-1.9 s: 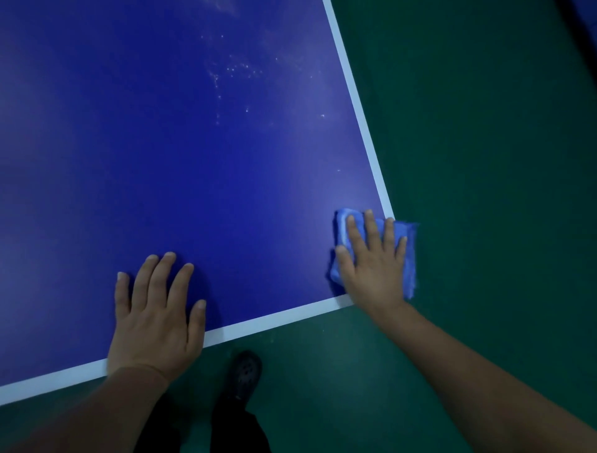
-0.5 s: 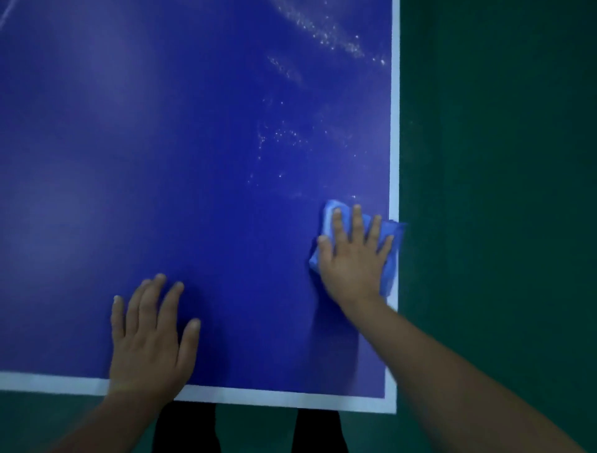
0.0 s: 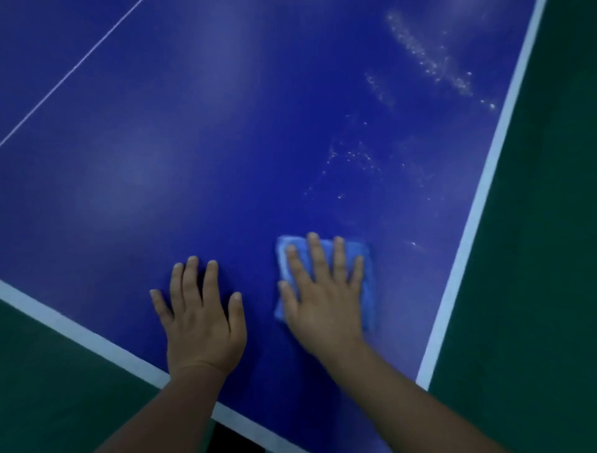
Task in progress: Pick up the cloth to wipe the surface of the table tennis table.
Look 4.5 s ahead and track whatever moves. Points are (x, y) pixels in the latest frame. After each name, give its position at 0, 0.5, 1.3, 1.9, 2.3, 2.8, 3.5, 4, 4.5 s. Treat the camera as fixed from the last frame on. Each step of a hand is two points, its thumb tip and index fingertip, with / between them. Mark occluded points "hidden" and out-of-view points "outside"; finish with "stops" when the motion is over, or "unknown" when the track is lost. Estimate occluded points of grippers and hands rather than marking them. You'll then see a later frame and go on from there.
blue cleaning cloth: (324, 280) (462, 205) (413, 302) (363, 315) (359, 351) (416, 303) (373, 230) (369, 431) (396, 331)
right hand: (280, 278)/(290, 241) (435, 184)/(456, 167) (382, 307)/(378, 270) (352, 329)/(334, 296) (333, 378)/(316, 338) (376, 313)/(377, 273) (336, 235)/(332, 199) outside/(319, 436) (352, 345)/(351, 301)

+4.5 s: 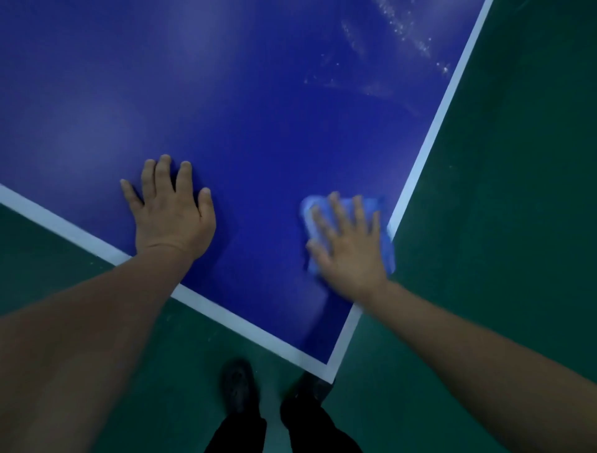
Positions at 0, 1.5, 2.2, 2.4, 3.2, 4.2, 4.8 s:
blue cleaning cloth: (348, 235) (409, 66) (387, 122) (430, 97) (331, 91) (365, 12) (394, 86)
left hand: (201, 189)/(180, 165) (269, 143)/(234, 136) (269, 143)/(234, 137) (268, 144)/(234, 137) (277, 144)/(254, 126) stops
right hand: (309, 246)/(311, 212) (386, 53)/(395, 43) (364, 125)/(358, 105) (408, 94)/(405, 77) (298, 92)/(292, 66) (344, 18)/outside (381, 107)/(362, 88)

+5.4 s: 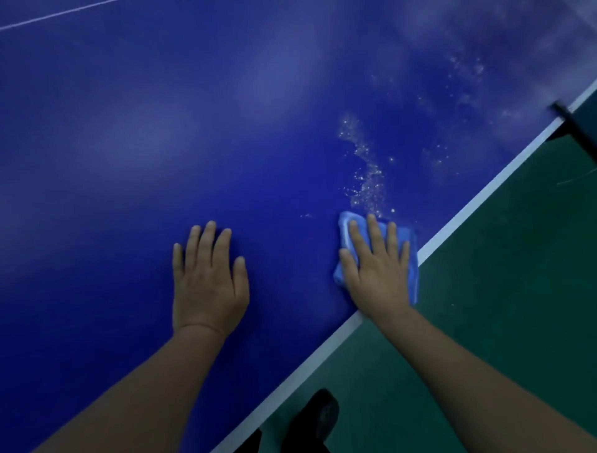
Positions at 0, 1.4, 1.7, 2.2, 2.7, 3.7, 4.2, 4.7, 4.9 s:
blue cleaning cloth: (377, 258) (364, 230) (487, 202) (398, 202) (350, 261) (374, 225) (349, 244) (361, 190) (381, 182)
right hand: (344, 251)/(353, 221) (341, 229)/(344, 203) (484, 219)/(487, 209) (403, 208)/(393, 202) (348, 269)/(331, 252) (364, 231)/(364, 207) (360, 250)/(349, 229) (358, 203)/(361, 185) (367, 196)/(370, 179)

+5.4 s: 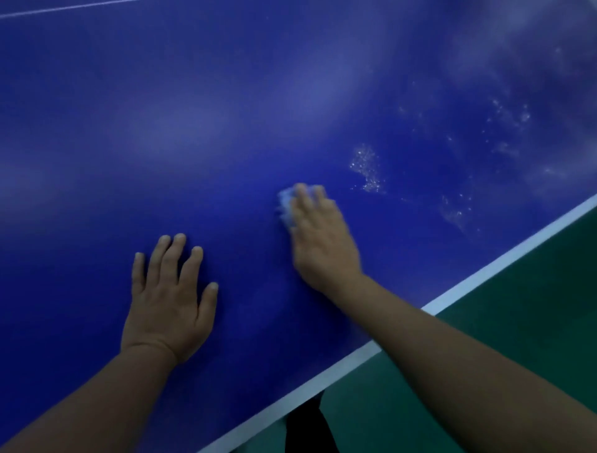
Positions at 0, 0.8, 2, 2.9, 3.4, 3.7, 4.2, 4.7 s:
blue cleaning cloth: (299, 207) (387, 116) (343, 109) (262, 90) (285, 74) (285, 65) outside (307, 9)
left hand: (212, 283)/(194, 257) (272, 228)/(250, 215) (264, 233)/(251, 218) (232, 193)/(213, 184) (147, 131)/(106, 119) (145, 127)/(109, 123) (145, 127)/(111, 126) (144, 130)/(112, 129)
right hand: (299, 228)/(294, 195) (392, 125)/(392, 104) (340, 133)/(335, 113) (285, 97)/(268, 83) (306, 87)/(293, 70) (287, 88)/(275, 73) outside (305, 26)/(304, 13)

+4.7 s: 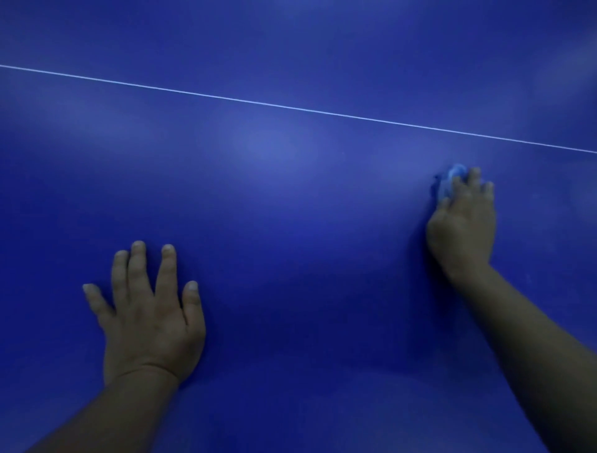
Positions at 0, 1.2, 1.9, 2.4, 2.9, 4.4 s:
blue cleaning cloth: (457, 185) (500, 133) (464, 261) (482, 385) (489, 376) outside
left hand: (189, 281)/(163, 250) (189, 283)/(174, 245) (201, 288)/(193, 250) (339, 428)/(312, 371) (327, 429)/(313, 371) (328, 427)/(319, 370)
right hand: (445, 203)/(451, 184) (495, 131)/(504, 119) (465, 280)/(455, 249) (497, 408)/(465, 373) (506, 404)/(469, 376) outside

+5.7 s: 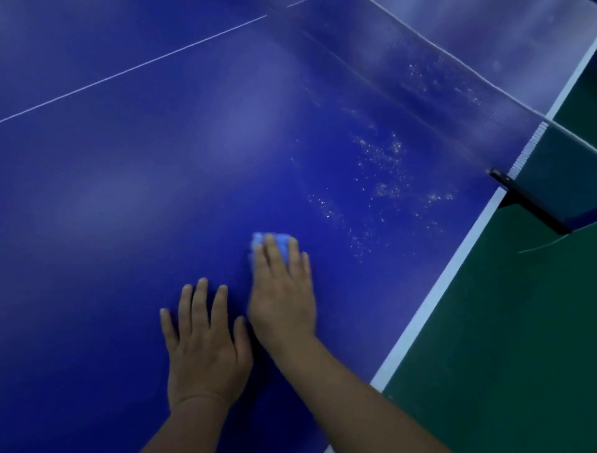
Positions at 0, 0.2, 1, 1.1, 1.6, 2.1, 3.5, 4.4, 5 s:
blue cleaning cloth: (273, 252) (302, 202) (386, 256) (378, 267) (443, 219) (319, 183) (258, 172) (226, 119) (228, 81)
left hand: (237, 318)/(218, 290) (241, 318)/(222, 288) (245, 316)/(226, 285) (246, 317)/(226, 286) (244, 316)/(224, 287) (244, 317)/(228, 289) (236, 306)/(223, 291) (182, 173)/(136, 170) (182, 170)/(145, 170)
right hand: (264, 274)/(264, 234) (309, 224)/(308, 194) (388, 275)/(377, 250) (388, 274)/(371, 256) (440, 225)/(436, 203) (325, 188)/(312, 171) (277, 177)/(254, 163) (245, 122)/(222, 113) (240, 91)/(223, 76)

